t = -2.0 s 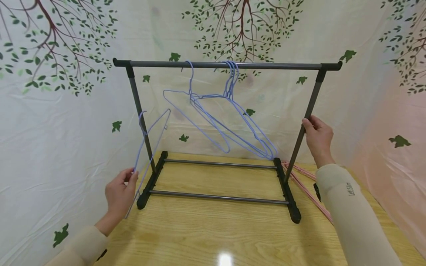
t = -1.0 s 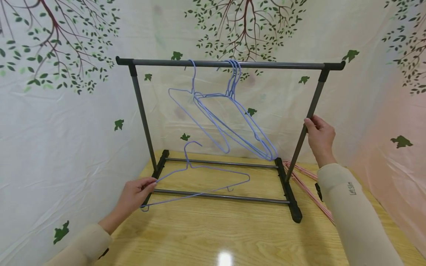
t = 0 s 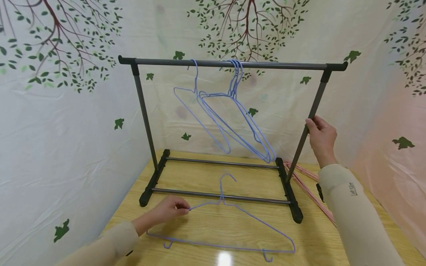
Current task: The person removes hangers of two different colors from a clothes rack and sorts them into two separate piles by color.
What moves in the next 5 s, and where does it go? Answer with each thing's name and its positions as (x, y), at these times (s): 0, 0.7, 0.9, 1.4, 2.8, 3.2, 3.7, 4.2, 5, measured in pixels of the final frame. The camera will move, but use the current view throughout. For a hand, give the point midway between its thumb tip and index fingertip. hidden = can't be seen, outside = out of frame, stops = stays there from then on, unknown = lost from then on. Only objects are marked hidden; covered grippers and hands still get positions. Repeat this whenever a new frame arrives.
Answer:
blue wire hanger with small hooks: (222, 220) (224, 235) (224, 238) stops
light blue wire hanger: (199, 111) (199, 111) (199, 111) (199, 111) (199, 111) (199, 111) (199, 111) (192, 113) (183, 110)
left hand: (190, 210) (192, 225) (192, 228) (194, 229) (189, 143) (194, 110) (202, 104) (195, 106) (182, 104)

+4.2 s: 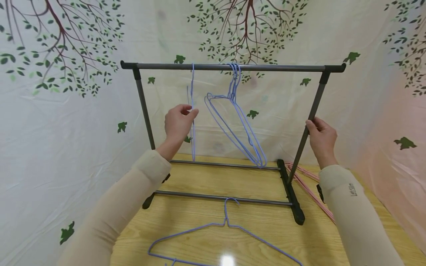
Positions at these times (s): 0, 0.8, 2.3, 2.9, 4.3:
light blue wire hanger: (192, 115) (184, 112) (169, 124) (167, 139) (188, 176)
left hand: (196, 109) (182, 106) (163, 125) (157, 139) (177, 175)

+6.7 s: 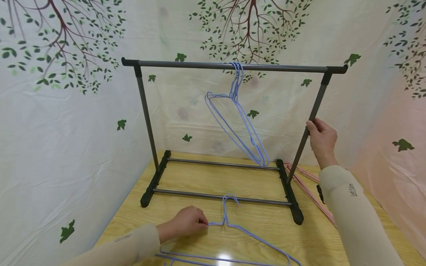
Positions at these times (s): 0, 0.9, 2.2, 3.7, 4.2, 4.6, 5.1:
light blue wire hanger: hidden hidden (232, 122) (229, 120) (225, 115) (220, 111) (202, 110)
left hand: (209, 227) (209, 213) (234, 117) (234, 115) (230, 112) (223, 111) (204, 112)

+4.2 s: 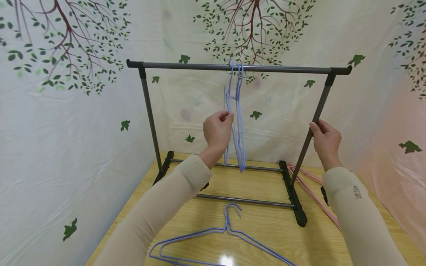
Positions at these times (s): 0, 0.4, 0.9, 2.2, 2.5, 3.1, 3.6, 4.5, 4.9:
light blue wire hanger: (228, 116) (223, 112) (205, 111) (188, 114) (184, 124) (184, 146) (191, 165) (214, 197) (227, 217)
left hand: (233, 113) (226, 112) (207, 113) (173, 123) (168, 131) (169, 151) (178, 166) (197, 192) (208, 209)

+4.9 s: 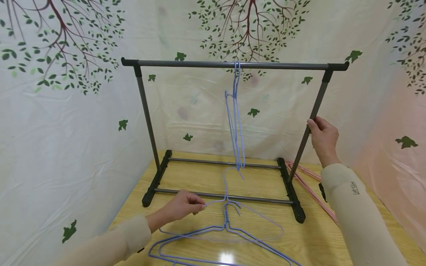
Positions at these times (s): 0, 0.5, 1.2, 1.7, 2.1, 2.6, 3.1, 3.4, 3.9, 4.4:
light blue wire hanger: (225, 215) (228, 230) (227, 237) stops
left hand: (206, 207) (210, 219) (211, 225) (210, 218) (211, 210) (213, 170) (221, 127) (232, 119) (239, 118) (233, 118)

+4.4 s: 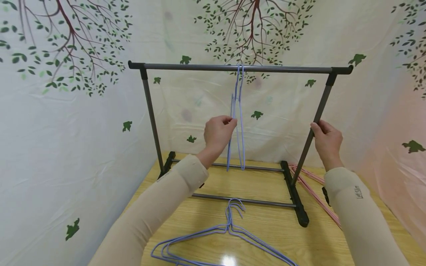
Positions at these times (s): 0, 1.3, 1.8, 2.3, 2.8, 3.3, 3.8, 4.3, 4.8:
blue wire hanger with notched shoulders: (232, 120) (216, 116) (199, 122) (189, 132) (189, 148) (195, 162) (205, 178) (220, 200) (233, 227)
left hand: (237, 120) (215, 117) (197, 123) (184, 135) (180, 151) (185, 166) (192, 178) (202, 197) (212, 219)

